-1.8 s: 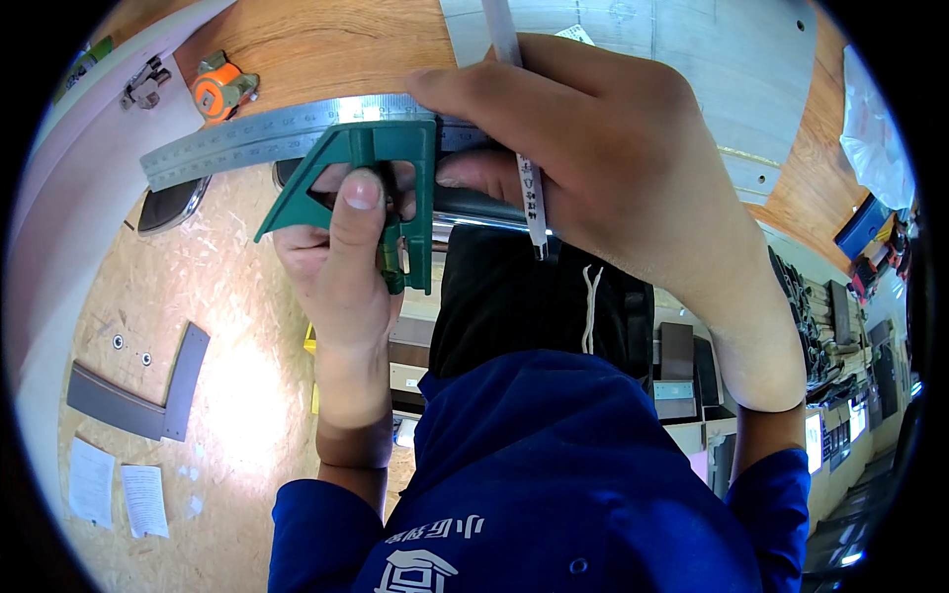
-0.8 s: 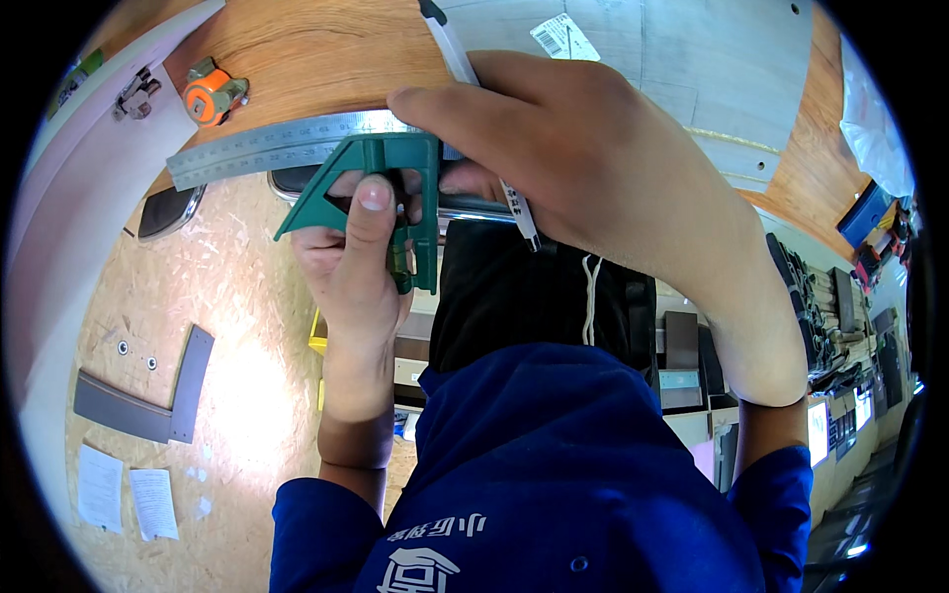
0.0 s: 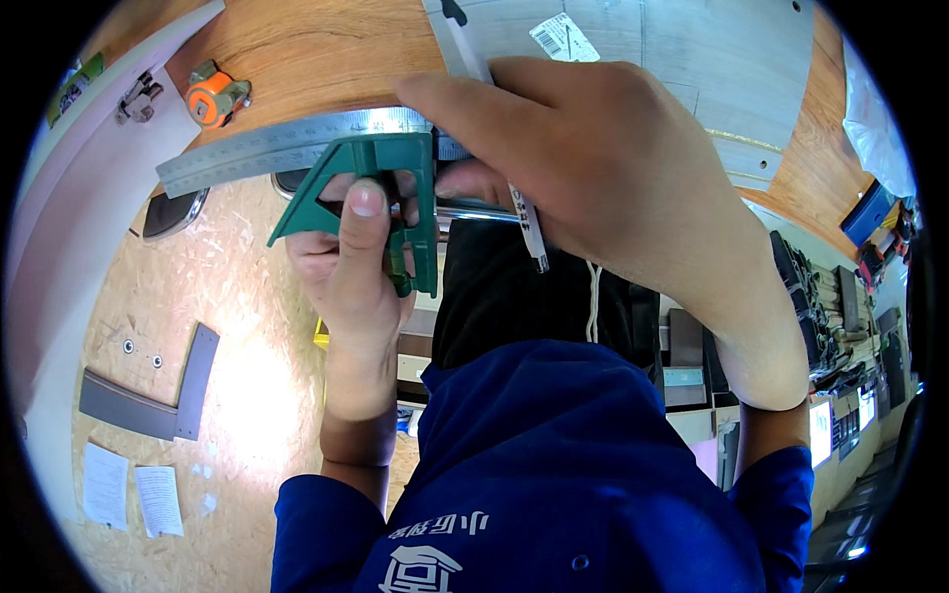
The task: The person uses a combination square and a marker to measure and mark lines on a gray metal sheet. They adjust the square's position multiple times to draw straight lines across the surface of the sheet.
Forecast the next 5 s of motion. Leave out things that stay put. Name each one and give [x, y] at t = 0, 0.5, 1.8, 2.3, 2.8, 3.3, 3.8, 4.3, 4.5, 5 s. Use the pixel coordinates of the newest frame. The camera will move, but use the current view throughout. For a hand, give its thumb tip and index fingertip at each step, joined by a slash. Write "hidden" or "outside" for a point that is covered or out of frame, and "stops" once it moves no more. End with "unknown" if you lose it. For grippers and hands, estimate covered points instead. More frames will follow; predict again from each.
green combination square with steel ruler: [368, 156] [369, 149] [357, 162] [360, 163] [366, 165] [366, 169] [370, 173] [375, 168] [401, 161] [414, 249]
white marker pen: [500, 133] [513, 133] [484, 145] [482, 150] [486, 156] [487, 159] [483, 167] [476, 156] [515, 155] [562, 271]
left hand: [351, 195]/[366, 155] [358, 195]/[370, 159] [339, 196]/[364, 193] [347, 194]/[369, 193] [359, 194]/[374, 193] [360, 197]/[369, 198] [364, 201]/[373, 189] [379, 194]/[382, 184] [415, 183]/[404, 172] [447, 262]/[469, 240]
right hand: [476, 177]/[435, 102] [440, 200]/[388, 100] [434, 202]/[401, 100] [448, 193]/[407, 98] [451, 193]/[412, 103] [454, 190]/[415, 103] [454, 188]/[416, 104] [496, 171]/[476, 94] [509, 168]/[480, 87] [518, 253]/[458, 191]

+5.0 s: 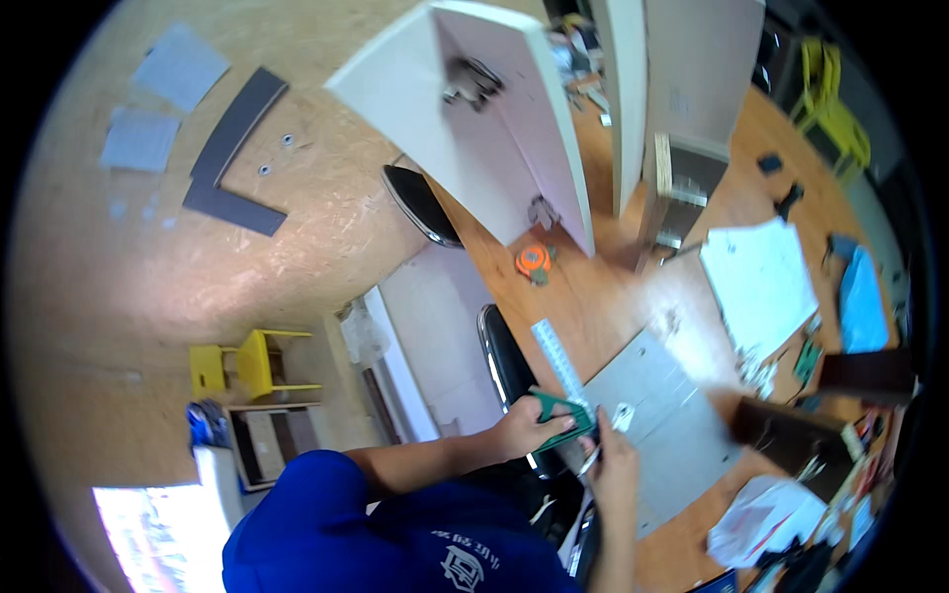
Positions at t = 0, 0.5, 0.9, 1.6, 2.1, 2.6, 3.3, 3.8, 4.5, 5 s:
green combination square with steel ruler: [565, 409] [520, 434] [448, 381] [288, 210] [294, 200] [285, 212] [284, 206] stops
white marker pen: [592, 458] [558, 479] [479, 409] [446, 371] [441, 368] [445, 364] [454, 358] [454, 360] [462, 362] [465, 365]
left hand: [569, 422]/[577, 426] [527, 447]/[535, 446] [450, 387]/[461, 386] [290, 212]/[293, 210] [296, 201]/[298, 199] [288, 213]/[290, 211] [287, 208]/[289, 206] stops
right hand: [585, 442]/[601, 412] [541, 466]/[555, 437] [470, 400]/[472, 375] [445, 353]/[452, 343] [442, 349]/[450, 340] [445, 346]/[453, 338] [454, 340]/[460, 331] [454, 343]/[461, 336] [461, 347]/[468, 339] [464, 348]/[473, 341]

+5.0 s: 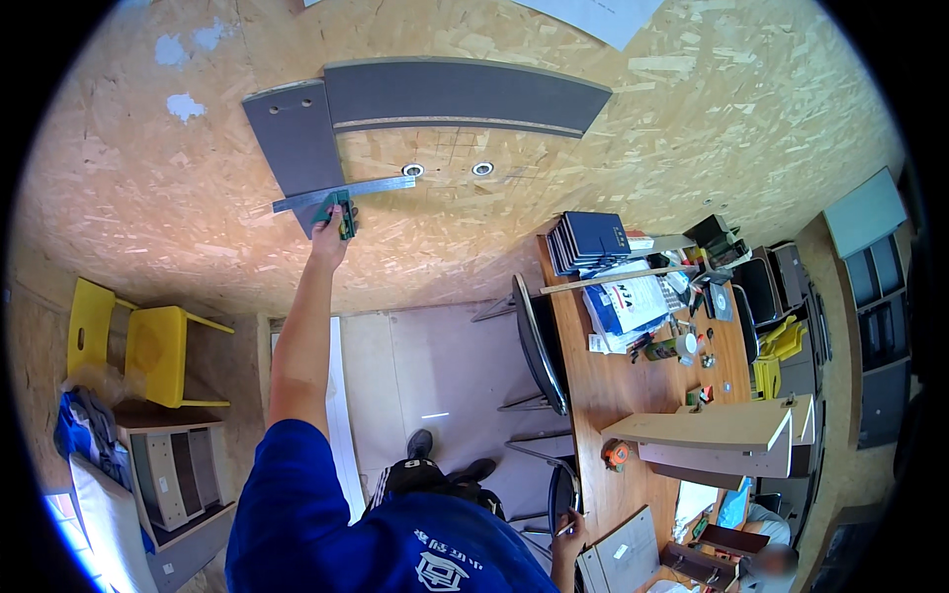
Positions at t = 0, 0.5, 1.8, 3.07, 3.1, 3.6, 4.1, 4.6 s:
green combination square with steel ruler: [335, 199] [337, 199] [376, 117] [655, 500] [653, 500] [645, 510] stops
white marker pen: [565, 529] [563, 530] [537, 544] outside outside [615, 568] [606, 562] [606, 561]
left hand: [338, 208]/[343, 205] [340, 207]/[344, 205] [384, 117]/[381, 116] [656, 501]/[653, 497] [655, 500]/[652, 496] [645, 510]/[645, 498] stops
right hand: [566, 516]/[569, 510] [564, 519]/[569, 513] [536, 540]/[540, 534] outside outside [612, 564]/[621, 560] [602, 559]/[611, 555] [603, 558]/[612, 554]

